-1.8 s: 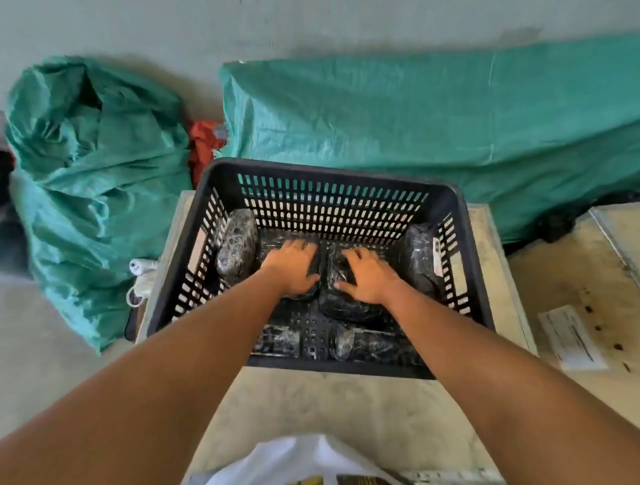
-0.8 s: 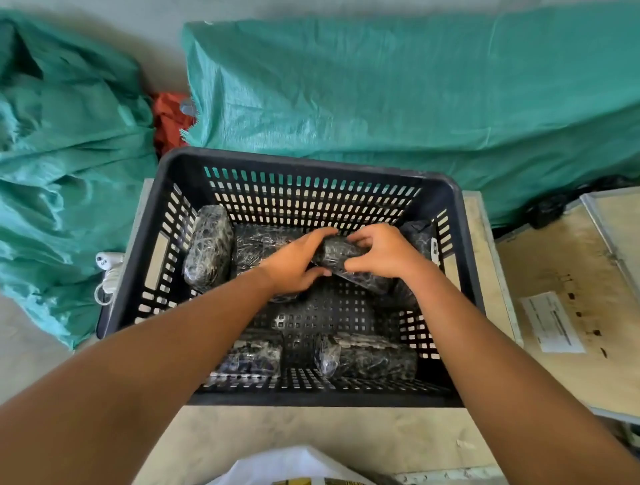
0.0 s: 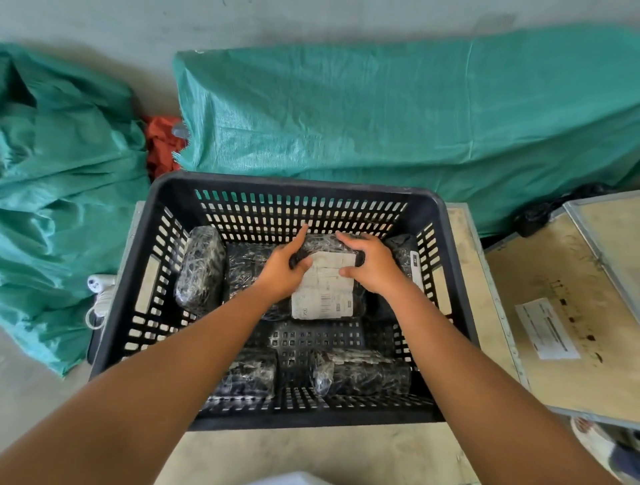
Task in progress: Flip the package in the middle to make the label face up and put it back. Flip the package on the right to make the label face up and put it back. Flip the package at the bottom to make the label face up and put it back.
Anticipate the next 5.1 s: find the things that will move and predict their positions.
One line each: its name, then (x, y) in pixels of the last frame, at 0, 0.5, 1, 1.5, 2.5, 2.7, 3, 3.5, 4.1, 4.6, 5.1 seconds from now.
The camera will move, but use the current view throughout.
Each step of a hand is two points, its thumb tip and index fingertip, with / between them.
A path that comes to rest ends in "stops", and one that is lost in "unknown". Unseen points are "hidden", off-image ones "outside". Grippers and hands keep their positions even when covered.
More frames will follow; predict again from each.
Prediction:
black plastic-wrapped package with white label: (328, 277) (333, 285) (330, 294) (330, 294) (330, 294) (330, 294) hidden hidden hidden hidden hidden
dark grey package with red-and-white label: (402, 266) (402, 266) (388, 286) (396, 288) (388, 288) (368, 278) (345, 286) (340, 281) (365, 339) stops
black plastic-wrapped package with white label: (360, 373) (360, 373) (360, 373) (360, 373) (360, 373) (360, 373) (360, 373) (360, 373) (354, 369) (358, 348) (362, 322)
left hand: (312, 259)/(306, 222) (320, 301)/(320, 263) (321, 306)/(327, 266) (355, 301)/(355, 255) (322, 219)/(337, 181) (348, 258)/(334, 198) (335, 281)/(323, 232) (325, 286)/(313, 245) (330, 389)/(360, 360) (340, 366)/(365, 323) (342, 314)/(368, 258)
right hand: (340, 274)/(339, 232) (335, 287)/(339, 260) (380, 278)/(389, 243) (385, 268)/(395, 236) (376, 266)/(393, 200) (360, 267)/(373, 206) (346, 288)/(357, 237) (346, 294)/(355, 248) (388, 394)/(379, 375) (389, 343)/(378, 329) (388, 349)/(387, 321)

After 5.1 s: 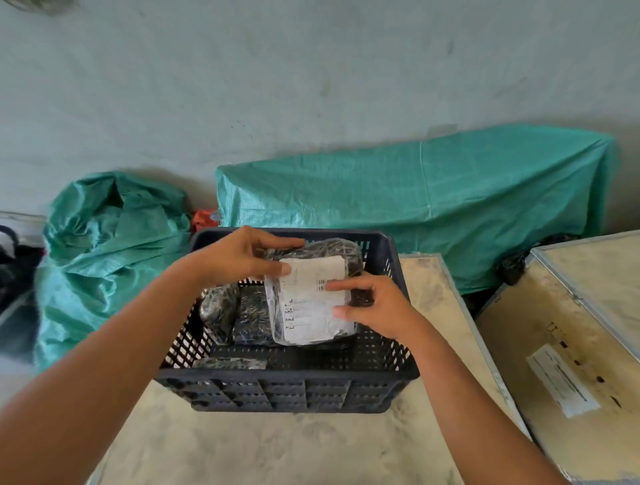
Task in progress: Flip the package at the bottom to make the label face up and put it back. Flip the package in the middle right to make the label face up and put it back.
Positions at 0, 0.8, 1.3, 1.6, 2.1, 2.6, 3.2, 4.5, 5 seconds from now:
black plastic-wrapped package with white label: (314, 294) (322, 279) (324, 295) stops
black plastic-wrapped package with white label: (254, 316) (254, 316) (254, 316) (254, 316) (254, 316) (257, 309) (245, 302) (237, 261) (247, 282)
black plastic-wrapped package with white label: (219, 310) (219, 310) (219, 310) (219, 310) (219, 310) (215, 299) (209, 295) (197, 276) (197, 276)
left hand: (291, 271)/(306, 243) (305, 290)/(306, 251) (309, 306)/(304, 264) (309, 305)/(304, 263) (218, 264)/(220, 241) (188, 294)/(195, 262) (187, 293)/(192, 260) (232, 265)/(233, 249) (249, 301)/(242, 269)
right hand: (332, 311)/(325, 286) (333, 281)/(336, 252) (330, 298)/(338, 266) (331, 298)/(338, 267) (270, 281)/(272, 266) (255, 345)/(250, 313) (257, 326)/(256, 296) (254, 267)/(270, 237) (256, 309)/(274, 269)

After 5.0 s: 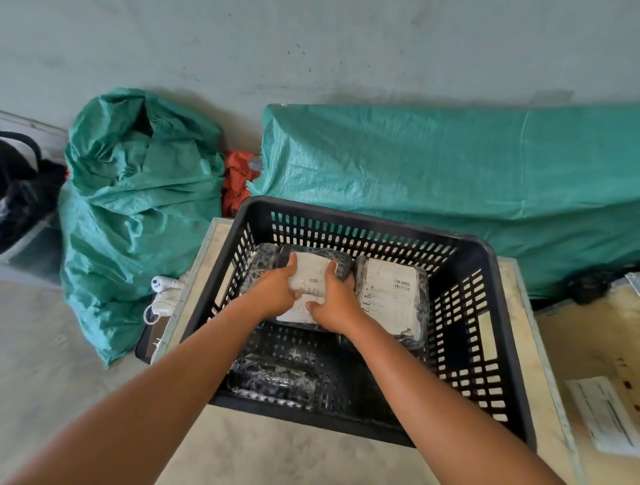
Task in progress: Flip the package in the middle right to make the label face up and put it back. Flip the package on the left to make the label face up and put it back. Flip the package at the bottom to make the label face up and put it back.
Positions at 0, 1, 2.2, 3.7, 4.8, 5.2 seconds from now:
black plastic-wrapped package with white label: (309, 286) (309, 297) (300, 326) stops
black plastic-wrapped package with white label: (259, 270) (259, 270) (243, 286) (288, 269) (303, 290) (306, 319)
left hand: (298, 294)/(293, 251) (287, 318)/(299, 283) (224, 268)/(236, 240) (295, 272)/(287, 226) (295, 286)/(292, 252) (273, 336)/(289, 319)
right hand: (307, 306)/(332, 259) (326, 318)/(327, 291) (245, 302)/(264, 270) (302, 286)/(329, 244) (308, 303)/(323, 271) (310, 345)/(300, 324)

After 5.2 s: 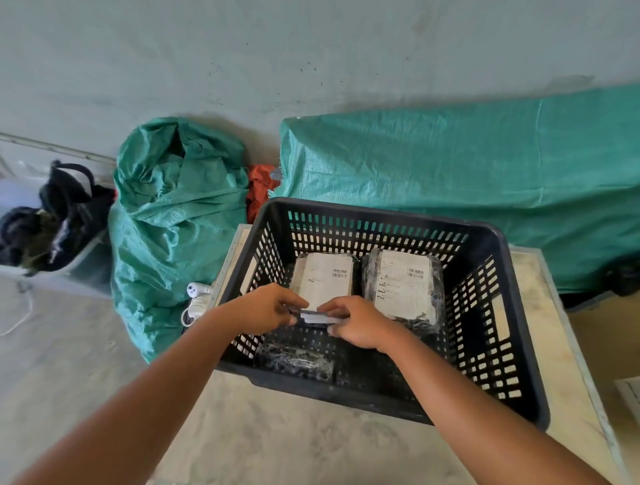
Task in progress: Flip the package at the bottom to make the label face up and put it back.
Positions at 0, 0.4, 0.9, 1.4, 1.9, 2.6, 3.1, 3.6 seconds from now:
black plastic-wrapped package with white label: (295, 361) (307, 352) (306, 344) (309, 304) (322, 229) (329, 263) (325, 272) (325, 270)
left hand: (292, 321)/(307, 306) (281, 369)/(301, 348) (284, 353)/(300, 310) (292, 293)/(317, 256) (296, 249)/(286, 160) (314, 279)/(310, 230) (312, 285)/(308, 240) (314, 281)/(309, 238)
right hand: (327, 331)/(317, 312) (319, 380)/(312, 344) (327, 356)/(313, 328) (342, 305)/(337, 286) (353, 247)/(358, 204) (337, 269)/(347, 237) (332, 281)/(346, 248) (332, 282)/(348, 251)

